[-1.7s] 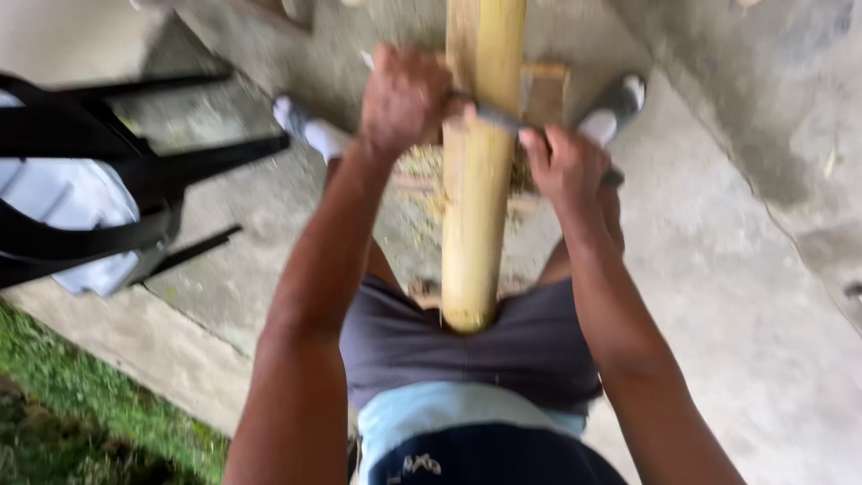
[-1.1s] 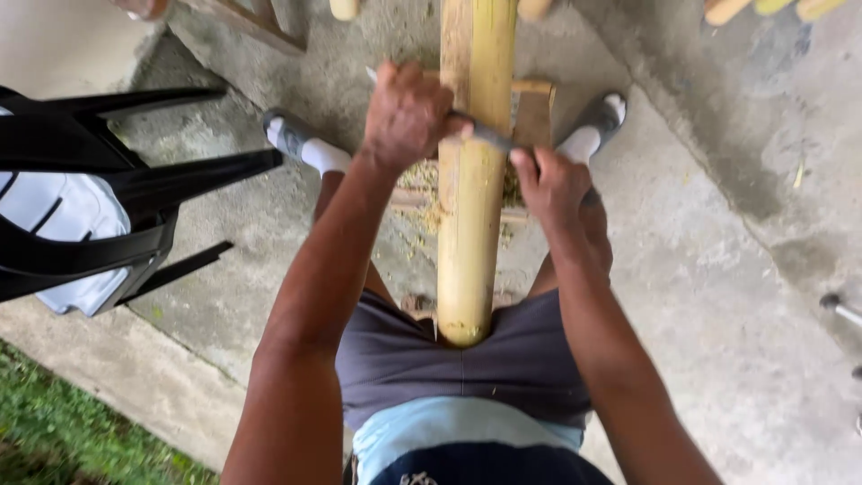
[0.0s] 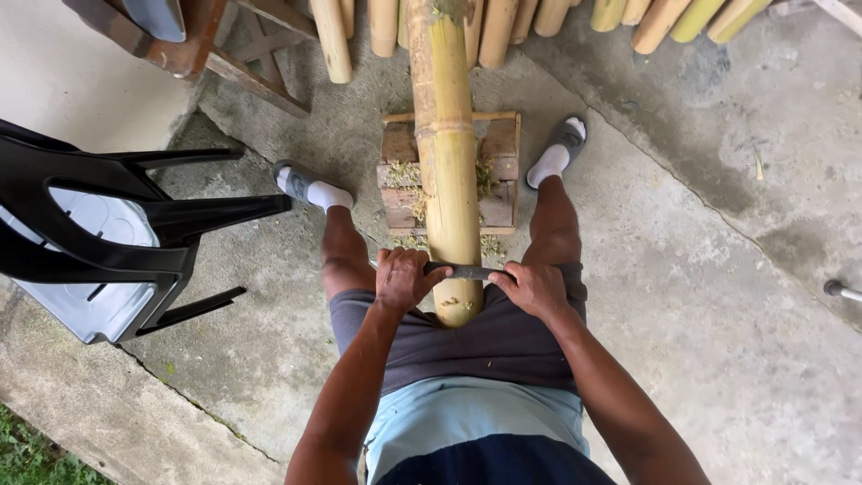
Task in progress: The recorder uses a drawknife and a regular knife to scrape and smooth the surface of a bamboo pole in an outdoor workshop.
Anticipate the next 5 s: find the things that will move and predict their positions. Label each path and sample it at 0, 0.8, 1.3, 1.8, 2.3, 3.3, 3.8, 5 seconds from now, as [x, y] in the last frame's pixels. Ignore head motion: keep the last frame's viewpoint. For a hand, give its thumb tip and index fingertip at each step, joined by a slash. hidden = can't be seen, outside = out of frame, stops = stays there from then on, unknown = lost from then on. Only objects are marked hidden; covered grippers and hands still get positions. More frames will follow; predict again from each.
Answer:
long dark-handled knife: [473, 272] [475, 270] [478, 267] [483, 233] [479, 245] [471, 164] [464, 142] [470, 180]
left hand: [451, 272]/[421, 272] [451, 272]/[422, 272] [459, 266]/[430, 264] [458, 230]/[429, 230] [419, 253]/[414, 238] [396, 163]/[394, 167] [399, 166]/[392, 164] [401, 176]/[396, 185]
right hand: [490, 276]/[509, 278] [490, 275]/[512, 280] [498, 271]/[516, 276] [497, 237]/[517, 240] [518, 254]/[524, 229] [513, 144]/[515, 134] [511, 137]/[520, 139] [518, 170]/[522, 172]

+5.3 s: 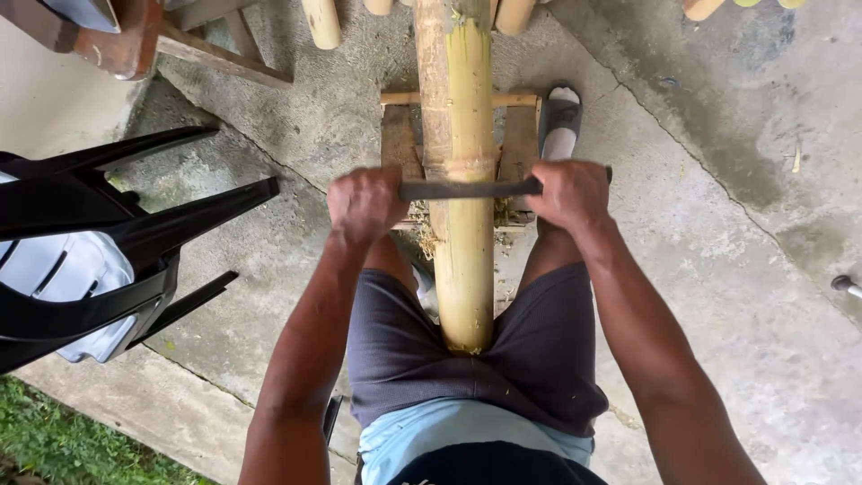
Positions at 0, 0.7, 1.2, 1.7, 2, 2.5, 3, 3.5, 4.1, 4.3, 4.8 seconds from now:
long dark-handled knife: [474, 190] [474, 217] [478, 223] [481, 221] [487, 253] [486, 187] [487, 279] [480, 145] [473, 168] [473, 173] [484, 229]
left hand: [391, 171]/[385, 190] [403, 212]/[390, 228] [407, 219]/[395, 229] [406, 216]/[398, 232] [416, 263]/[410, 266] [406, 174]/[394, 194] [416, 294]/[412, 277] [402, 149]/[391, 152] [446, 181]/[411, 165] [440, 189]/[412, 180] [454, 240]/[421, 231]
right hand: [530, 182]/[537, 179] [526, 209]/[533, 208] [528, 217]/[532, 211] [530, 215]/[539, 210] [535, 233]/[542, 238] [541, 184]/[551, 186] [543, 276]/[548, 274] [539, 142]/[552, 132] [497, 177]/[520, 180] [498, 189]/[521, 188] [503, 231]/[528, 231]

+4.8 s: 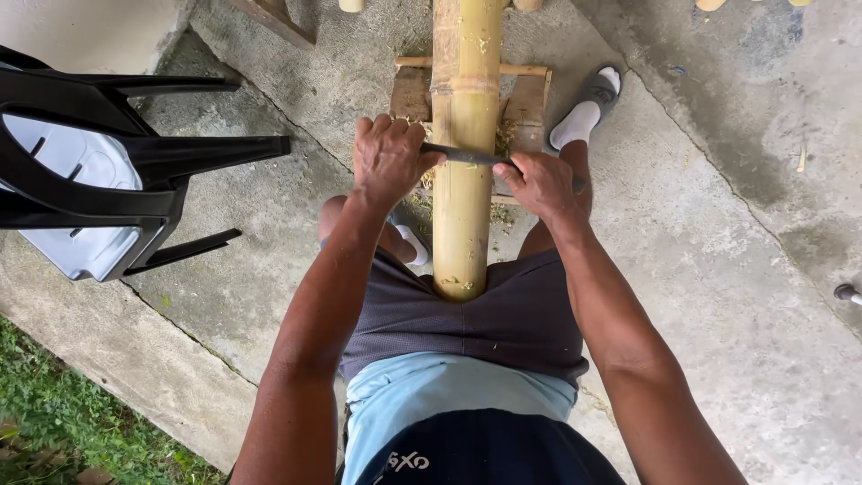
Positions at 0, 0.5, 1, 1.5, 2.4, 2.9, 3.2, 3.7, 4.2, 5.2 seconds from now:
long dark-handled knife: [474, 158] [470, 225] [487, 86] [486, 99] [486, 116] [479, 191] [480, 201] [476, 107] [473, 72] [469, 107]
left hand: [443, 160]/[413, 148] [442, 236]/[413, 234] [458, 86]/[423, 78] [457, 98]/[426, 89] [457, 113]/[427, 103] [450, 193]/[421, 193] [448, 203]/[417, 202] [449, 107]/[417, 101] [450, 67]/[416, 61] [445, 83]/[412, 80]
right hand: [493, 165]/[518, 172] [492, 230]/[517, 237] [508, 97]/[535, 106] [506, 112]/[532, 127] [510, 128]/[534, 137] [503, 199]/[525, 211] [500, 208]/[526, 222] [503, 113]/[531, 130] [499, 88]/[529, 105] [494, 130]/[516, 146]

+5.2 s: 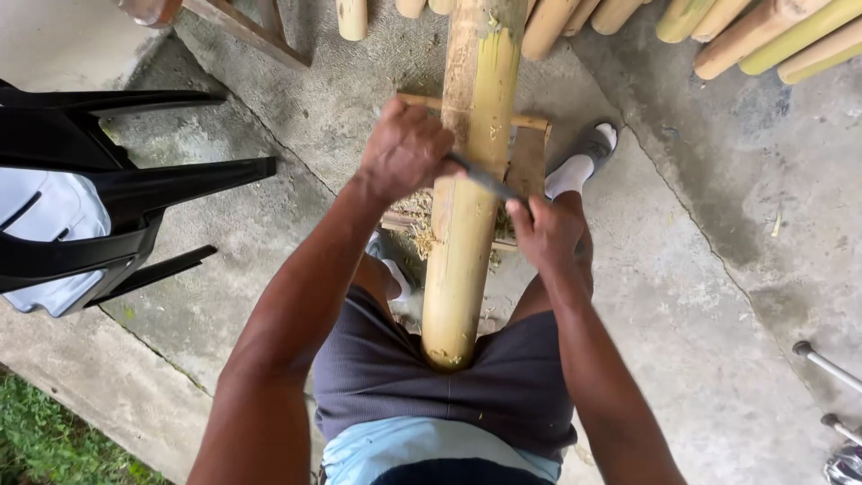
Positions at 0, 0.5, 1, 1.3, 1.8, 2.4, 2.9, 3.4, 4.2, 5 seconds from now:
long dark-handled knife: [488, 182] [486, 127] [490, 123] [489, 245] [490, 264] [502, 219] [522, 28] [504, 125] [482, 305] [495, 218]
left hand: [469, 163]/[434, 155] [461, 125]/[424, 102] [461, 111]/[433, 94] [454, 245]/[424, 231] [459, 271]/[429, 257] [470, 227]/[445, 204] [486, 32]/[453, 15] [463, 129]/[432, 124] [451, 313]/[427, 293] [466, 225]/[439, 206]
right hand: [509, 203]/[528, 217] [510, 160]/[533, 182] [515, 139]/[542, 155] [510, 257]/[533, 261] [510, 275]/[531, 277] [524, 233]/[544, 233] [550, 48]/[580, 62] [523, 140]/[559, 153] [501, 314]/[520, 310] [519, 230]/[545, 232]

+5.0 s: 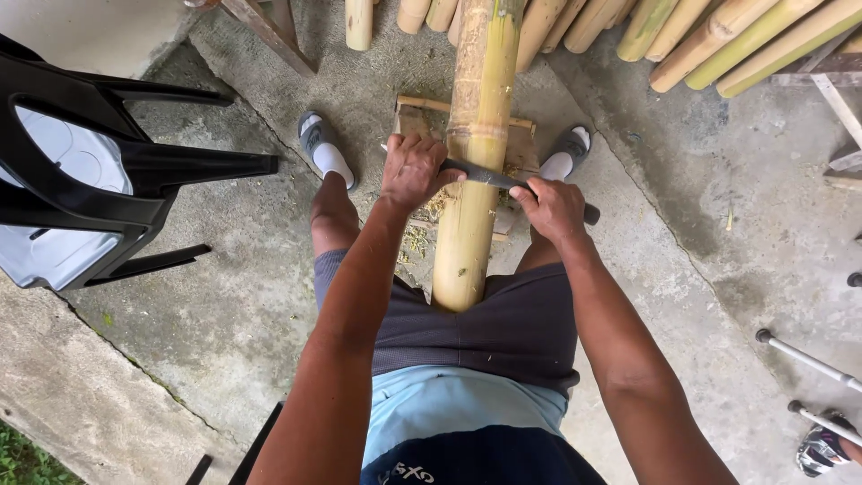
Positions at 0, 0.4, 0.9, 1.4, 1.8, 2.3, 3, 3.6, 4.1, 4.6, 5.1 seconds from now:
long dark-handled knife: [490, 178] [491, 172] [482, 270] [490, 192] [494, 143] [486, 268] [493, 155] [488, 245] [510, 156] [494, 274] [506, 211]
left hand: [465, 180]/[440, 164] [465, 173]/[439, 162] [454, 272]/[428, 264] [461, 194]/[431, 186] [465, 146]/[436, 134] [455, 269]/[429, 260] [461, 163]/[434, 154] [459, 245]/[432, 239] [489, 151]/[472, 128] [467, 271]/[441, 265] [482, 208]/[462, 189]
right hand: [511, 190]/[534, 196] [510, 182]/[534, 191] [502, 274]/[521, 276] [508, 202]/[528, 209] [513, 156]/[538, 164] [505, 273]/[526, 287] [511, 171]/[535, 182] [508, 252]/[526, 261] [527, 165]/[546, 175] [513, 276]/[533, 281] [523, 225]/[540, 239]

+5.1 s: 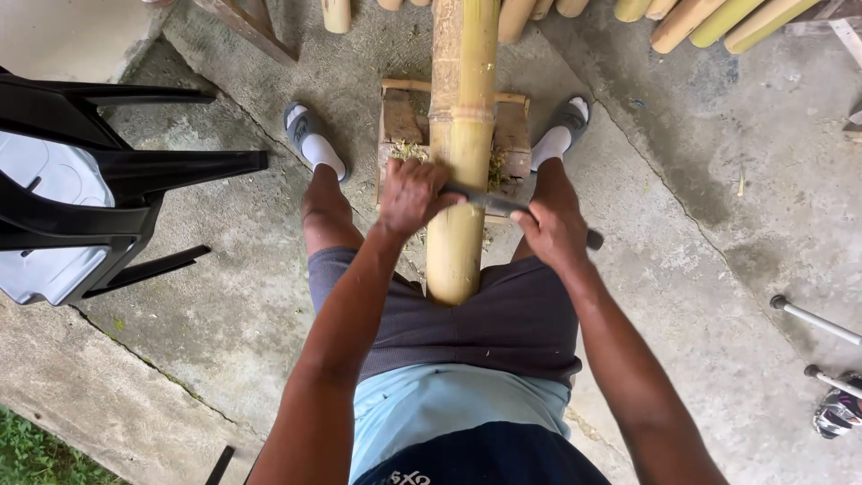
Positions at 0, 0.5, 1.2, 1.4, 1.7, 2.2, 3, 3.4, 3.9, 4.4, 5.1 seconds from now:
long dark-handled knife: [493, 202] [489, 122] [481, 129] [478, 177] [480, 104] outside [476, 64] outside [472, 125] outside [473, 152]
left hand: [466, 201]/[445, 182] [450, 122]/[416, 111] [447, 131]/[420, 119] [440, 170]/[417, 160] [444, 106]/[417, 105] outside [441, 66]/[415, 68] [437, 3]/[418, 4] [434, 130]/[407, 132] [450, 7]/outside [436, 151]/[411, 143]
right hand: [511, 215]/[531, 228] [502, 132]/[529, 142] [499, 142]/[528, 157] [494, 184]/[519, 196] [497, 114]/[533, 131] outside [490, 69]/[533, 84] [497, 2]/[533, 10] [485, 130]/[523, 142] [510, 6]/[545, 20] [484, 151]/[521, 163]

